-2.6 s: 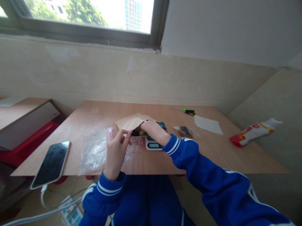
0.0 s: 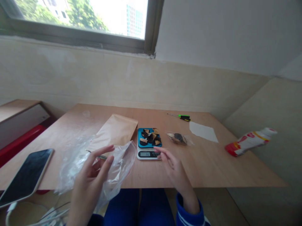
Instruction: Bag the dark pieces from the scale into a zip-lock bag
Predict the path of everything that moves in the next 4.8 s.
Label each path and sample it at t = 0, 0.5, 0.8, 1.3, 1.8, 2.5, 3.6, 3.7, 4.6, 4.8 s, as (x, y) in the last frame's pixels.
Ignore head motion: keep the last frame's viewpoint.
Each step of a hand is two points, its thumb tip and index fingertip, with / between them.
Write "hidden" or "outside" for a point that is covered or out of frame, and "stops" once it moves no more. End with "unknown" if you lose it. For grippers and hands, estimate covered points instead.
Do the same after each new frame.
clear zip-lock bag: (117, 166) (126, 166) (123, 166) (132, 160) (130, 160) (132, 156) (134, 159) (135, 160) (136, 167) (135, 168)
pile of dark dried pieces: (150, 137) (150, 137) (150, 137) (150, 137) (150, 137) (151, 137) (149, 138) (149, 138) (135, 166) (134, 166)
left hand: (113, 158)/(112, 150) (121, 158)/(123, 155) (110, 155)/(114, 156) (121, 157)/(123, 159) (119, 158)/(116, 155) (125, 156)/(123, 151) (122, 151)/(123, 154) (121, 151)/(123, 154) (119, 155)/(122, 155) (118, 153)/(119, 157)
right hand: (161, 153)/(154, 148) (136, 163)/(136, 159) (135, 169)/(132, 169) (149, 159)/(143, 162) (158, 146)/(159, 140) (155, 141)/(158, 138) (152, 139)/(150, 135) (153, 138)/(151, 136) (148, 145)/(144, 141) (150, 155)/(148, 151)

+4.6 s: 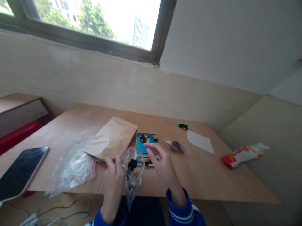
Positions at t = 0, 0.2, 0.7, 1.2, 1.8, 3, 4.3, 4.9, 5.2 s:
clear zip-lock bag: (133, 173) (132, 174) (132, 173) (129, 174) (129, 176) (130, 176) (146, 167) (152, 176) (148, 176)
pile of dark dried pieces: (133, 171) (131, 171) (132, 171) (128, 172) (128, 174) (127, 175) (148, 174) (156, 185) (151, 183)
left hand: (118, 158)/(120, 159) (117, 157)/(117, 160) (117, 157)/(116, 160) (113, 157)/(113, 162) (114, 156)/(115, 161) (114, 157)/(115, 161) (119, 164)/(137, 151) (131, 160)/(133, 157) (124, 158)/(125, 161)
right hand: (148, 151)/(144, 146) (147, 161)/(145, 156) (152, 148)/(153, 144) (141, 140)/(142, 133) (147, 143)/(144, 140) (154, 139)/(152, 139) (146, 175)/(147, 154) (166, 173)/(157, 170) (162, 170)/(154, 167)

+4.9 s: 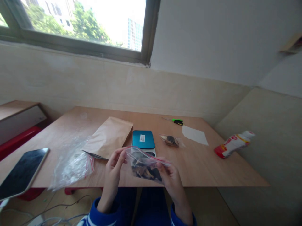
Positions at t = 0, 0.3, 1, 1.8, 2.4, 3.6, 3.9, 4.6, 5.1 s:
clear zip-lock bag: (145, 166) (141, 166) (139, 159) (141, 163) (139, 164) (142, 165) (143, 166) (140, 166) (140, 165)
pile of dark dried pieces: (145, 170) (141, 169) (140, 164) (141, 167) (139, 170) (142, 169) (144, 169) (140, 169) (140, 169)
left hand: (125, 153)/(128, 151) (119, 151)/(120, 155) (117, 145)/(119, 149) (119, 150)/(120, 154) (124, 152)/(125, 152) (129, 154)/(130, 153) (136, 158)/(137, 156) (133, 158)/(131, 159) (138, 160)/(137, 159)
right hand: (157, 162)/(150, 161) (154, 160)/(147, 158) (157, 148)/(149, 149) (162, 154)/(154, 157) (150, 153)/(149, 154) (151, 157)/(150, 157) (152, 156)/(152, 158) (146, 156)/(144, 157) (144, 159)/(143, 154)

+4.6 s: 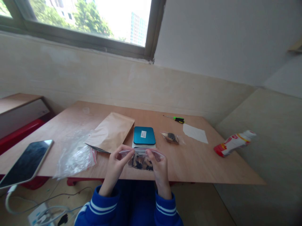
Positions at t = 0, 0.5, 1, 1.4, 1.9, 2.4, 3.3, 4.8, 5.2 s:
clear zip-lock bag: (141, 159) (141, 159) (141, 159) (140, 158) (141, 159) (140, 158) (139, 157) (139, 159) (154, 148)
pile of dark dried pieces: (141, 163) (141, 163) (141, 162) (140, 161) (141, 161) (140, 161) (140, 160) (138, 162) (153, 152)
left hand: (134, 151)/(133, 152) (139, 153)/(139, 153) (138, 152)/(137, 154) (136, 151)/(136, 152) (137, 153)/(137, 155) (137, 153)/(137, 155) (139, 156)/(139, 157) (127, 148)/(129, 147) (111, 148)/(118, 140)
right hand: (147, 150)/(145, 151) (145, 153)/(144, 149) (145, 151)/(144, 152) (145, 152)/(143, 148) (145, 152)/(144, 153) (140, 154)/(141, 150) (148, 153)/(148, 146) (147, 152)/(155, 142) (165, 149)/(162, 149)

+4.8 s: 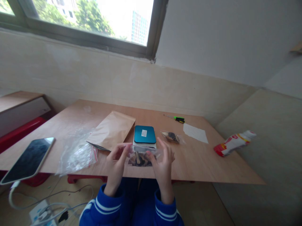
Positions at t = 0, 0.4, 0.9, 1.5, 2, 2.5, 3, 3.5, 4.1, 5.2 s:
clear zip-lock bag: (141, 156) (155, 146) (173, 145) (169, 147) stops
pile of dark dried pieces: (140, 159) (154, 151) (172, 149) (169, 151) stops
left hand: (129, 146)/(130, 145) (113, 146)/(120, 138) (110, 153)/(110, 151) (97, 157)/(94, 157) (94, 157)/(88, 159) (89, 154)/(88, 149) (88, 145)/(88, 143) (101, 139)/(106, 145) (117, 145)/(119, 155) (114, 147)/(114, 158)
right hand: (148, 150)/(156, 141) (166, 148)/(163, 148) (181, 144)/(188, 146) (110, 146)/(113, 135) (105, 151)/(112, 138) (112, 145)/(113, 140) (111, 144)/(113, 139) (118, 128)/(119, 131) (123, 133)/(117, 136) (117, 141)/(112, 143)

